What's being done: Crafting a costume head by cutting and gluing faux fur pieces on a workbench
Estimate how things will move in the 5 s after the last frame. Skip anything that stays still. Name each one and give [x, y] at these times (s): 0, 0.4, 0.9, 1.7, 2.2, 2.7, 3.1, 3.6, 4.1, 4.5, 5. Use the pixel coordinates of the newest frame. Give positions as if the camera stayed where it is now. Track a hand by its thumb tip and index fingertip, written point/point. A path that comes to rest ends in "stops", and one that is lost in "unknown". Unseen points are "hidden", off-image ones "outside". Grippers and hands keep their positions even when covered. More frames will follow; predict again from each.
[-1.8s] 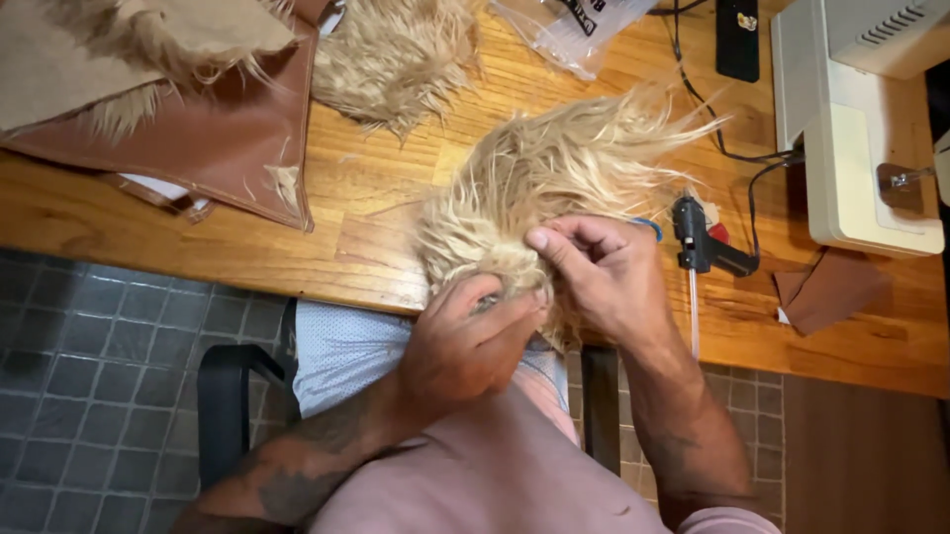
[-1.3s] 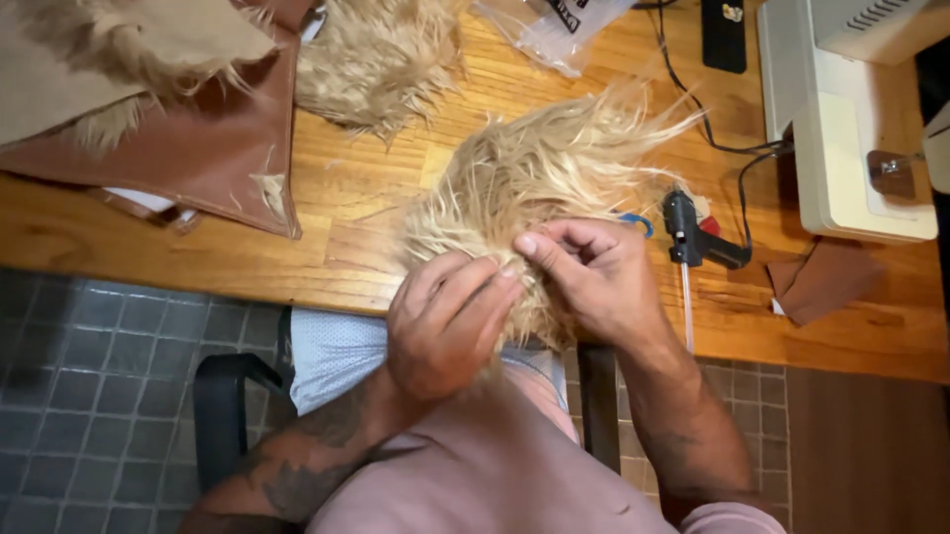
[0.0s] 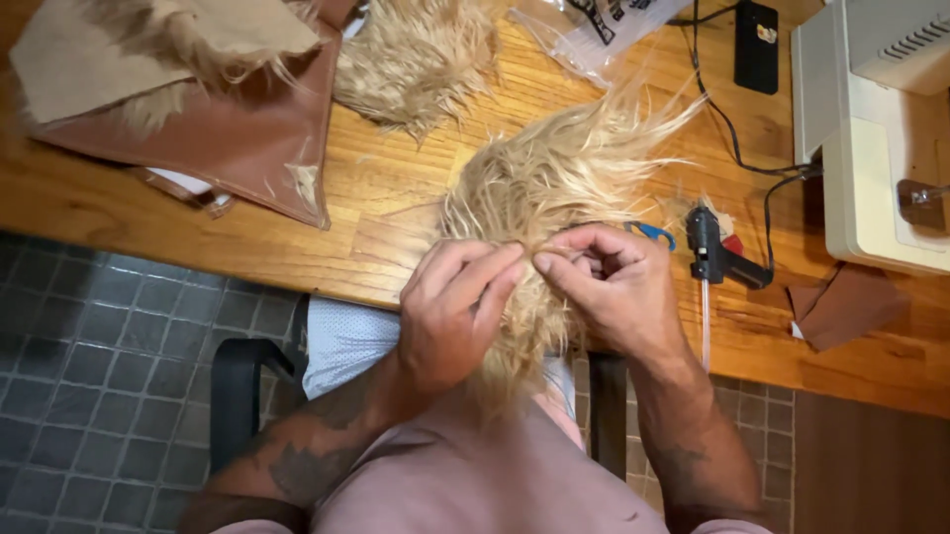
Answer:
blond faux fur costume head: [534, 237] [505, 235] [507, 236] [502, 247] [516, 240] [516, 239] [514, 240] [514, 243] [517, 242] [514, 242] [513, 233]
left hand: [522, 265]/[520, 251] [504, 273]/[493, 258] [500, 290]/[499, 276] [424, 263]/[413, 263] [516, 272]/[508, 276] [502, 257]/[472, 268] [503, 281]/[493, 283] [514, 264]/[499, 215] [529, 318]/[444, 156] [542, 297]/[434, 127] [523, 286]/[405, 179]
right hand: [542, 264]/[549, 245] [524, 266]/[523, 244] [530, 256]/[532, 240] [534, 249]/[535, 248] [527, 250]/[525, 261] [530, 251]/[534, 268] [531, 253]/[535, 269] [530, 255]/[532, 269] [537, 252]/[536, 256] [539, 251]/[535, 254] [552, 242]/[545, 243]

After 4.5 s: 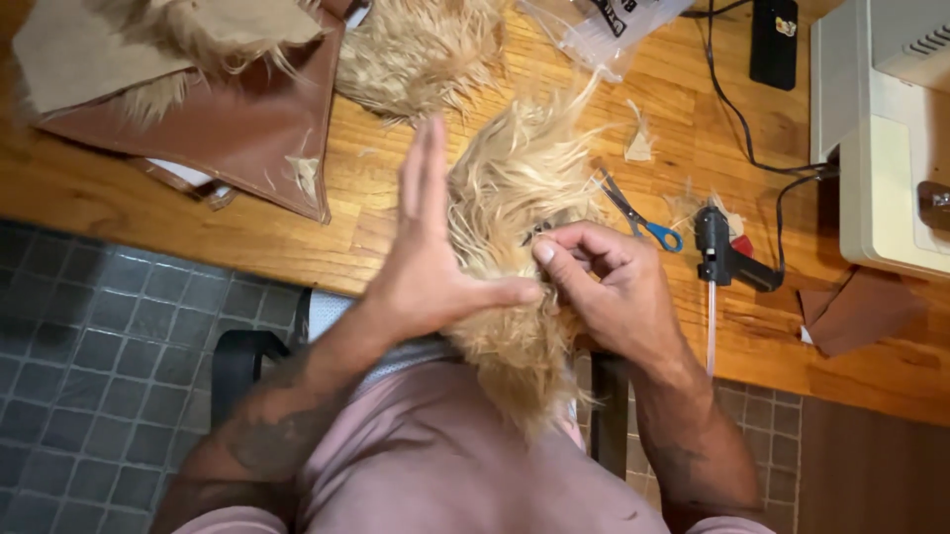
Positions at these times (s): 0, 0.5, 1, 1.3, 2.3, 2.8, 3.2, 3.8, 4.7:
blond faux fur costume head: [514, 240] [513, 231] [518, 215] [518, 214] [519, 213] [530, 222] [537, 231] [526, 225] [527, 231]
blue-handled scissors: [635, 218] [635, 218] [635, 218] [639, 224] [667, 239] [641, 294] [635, 310] [619, 289] [650, 288]
left hand: [540, 299]/[432, 120] [522, 286]/[404, 173] [527, 273]/[428, 165] [525, 268]/[429, 161] [525, 276]/[431, 161] [539, 296]/[440, 159] [546, 317]/[444, 165] [539, 301]/[442, 160] [535, 312]/[438, 166]
right hand: [539, 251]/[535, 253] [553, 241]/[546, 242] [648, 234]/[642, 210] [639, 270]/[646, 241] [675, 274]/[684, 233] [679, 341]/[648, 292] [678, 367]/[627, 309] [680, 334]/[630, 278] [660, 356]/[645, 294]

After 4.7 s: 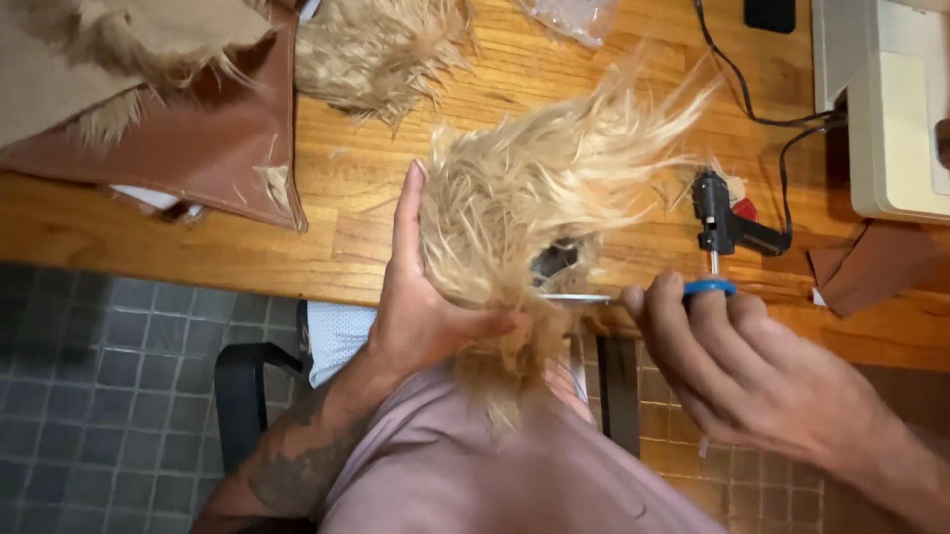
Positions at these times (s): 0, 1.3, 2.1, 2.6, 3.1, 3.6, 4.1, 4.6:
blond faux fur costume head: [508, 230] [507, 240] [514, 239] [524, 234] [532, 235] [512, 211] [512, 208] [499, 188]
blue-handled scissors: [631, 297] [575, 306] [569, 294] [574, 288] [572, 288] [700, 205] [658, 204] [663, 212]
left hand: [522, 317]/[408, 169] [516, 332]/[410, 180] [534, 321]/[424, 152] [541, 316]/[427, 148] [546, 318]/[439, 143] [502, 263]/[429, 133] [517, 273]/[420, 132] [474, 219]/[440, 137]
right hand: [658, 352]/[637, 289] [629, 311]/[584, 287] [622, 322]/[577, 268] [629, 318]/[590, 275] [622, 317]/[593, 284] [699, 238]/[721, 152] [698, 223]/[693, 232] [507, 256]/[516, 189]

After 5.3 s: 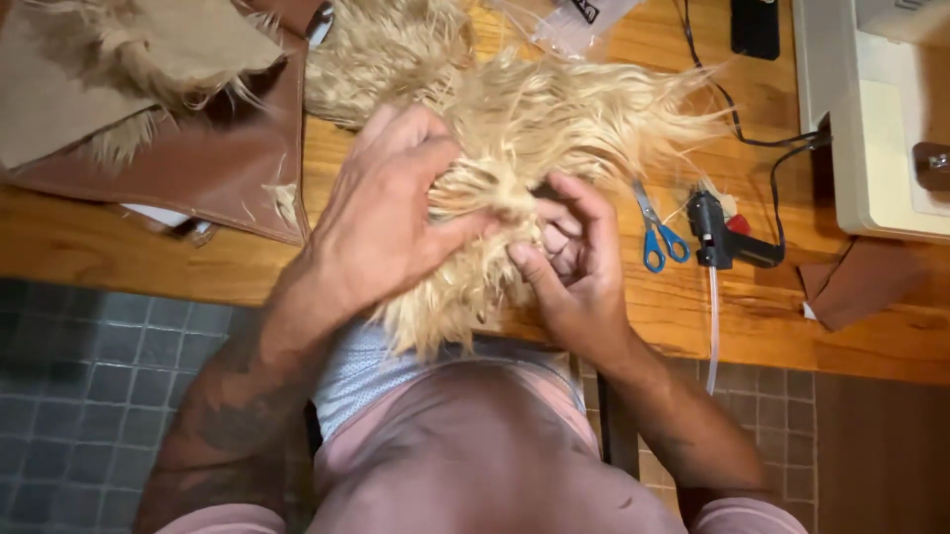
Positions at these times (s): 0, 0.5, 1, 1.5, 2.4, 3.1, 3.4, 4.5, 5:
blond faux fur costume head: [512, 171] [528, 173] [520, 223] [520, 228] [530, 224] [522, 226] [501, 202] [473, 184] [465, 189]
left hand: [503, 229]/[461, 182] [504, 243]/[506, 250] [525, 208]/[512, 188] [530, 194]/[517, 187] [492, 245]/[481, 248] [523, 229]/[515, 226] [481, 267]/[496, 240] [484, 252]/[490, 235] [460, 225]/[450, 203]
right hand: [518, 250]/[556, 182] [525, 280]/[574, 219] [509, 282]/[553, 211] [600, 215]/[604, 204] [569, 214]/[568, 215] [539, 226]/[542, 187] [521, 207]/[529, 211] [509, 215]/[510, 222] [508, 220]/[516, 223]

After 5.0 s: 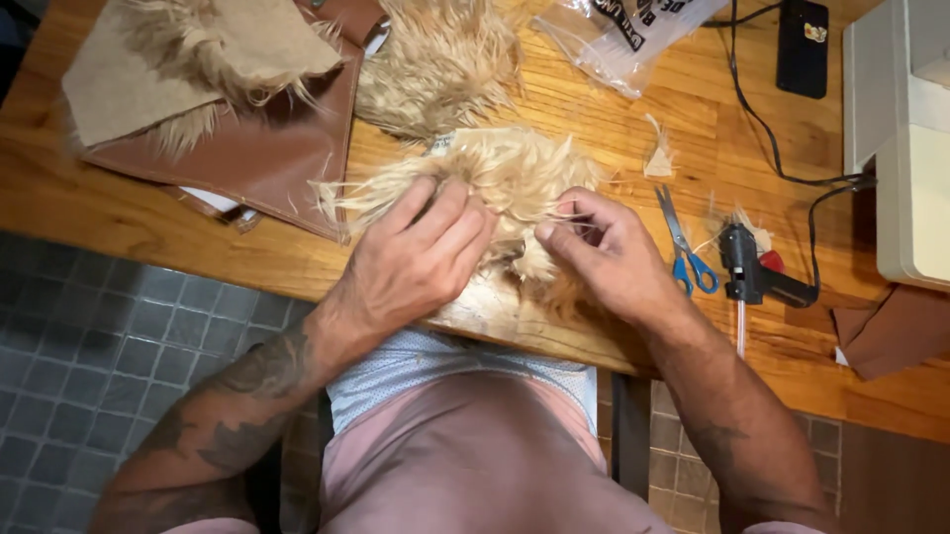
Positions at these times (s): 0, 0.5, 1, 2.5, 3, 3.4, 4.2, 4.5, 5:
left hand: [495, 235]/[487, 213] [516, 186]/[465, 192] [497, 174]/[513, 166] [458, 173]/[467, 181] [528, 203]/[505, 156] [462, 184]/[455, 176] [410, 192]/[404, 193] [495, 153]/[480, 166] [493, 176]/[478, 160]
right hand: [540, 234]/[547, 238] [537, 232]/[551, 243] [531, 190]/[532, 181] [537, 205]/[542, 165] [533, 174]/[527, 171] [539, 176]/[532, 180] [539, 178]/[538, 177] [540, 182]/[533, 187] [541, 181]/[539, 194]

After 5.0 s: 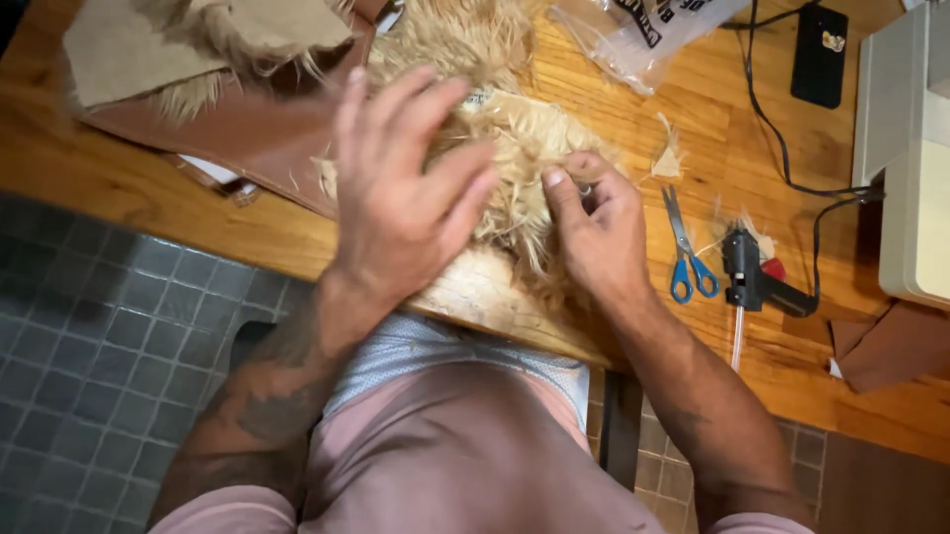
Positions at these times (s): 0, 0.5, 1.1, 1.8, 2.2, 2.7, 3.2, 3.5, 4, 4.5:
blond faux fur costume head: [512, 178] [512, 180] [509, 179] [507, 182] [507, 182] [514, 184] [517, 186] [518, 190] [537, 168] [533, 170]
left hand: [503, 160]/[489, 143] [496, 154]/[459, 102] [493, 152]/[473, 100] [487, 150]/[474, 100] [485, 157]/[498, 113] [502, 172]/[502, 114] [481, 214]/[513, 95] [509, 210]/[514, 119] [567, 199]/[578, 187] [511, 221]/[513, 217]
right hand: [550, 170]/[547, 183] [553, 169]/[581, 135] [569, 135]/[570, 131] [553, 136]/[564, 127] [537, 137]/[551, 114] [546, 139]/[562, 113] [534, 210]/[546, 160] [549, 184]/[569, 137] [587, 143]/[590, 110] [588, 140]/[599, 107]

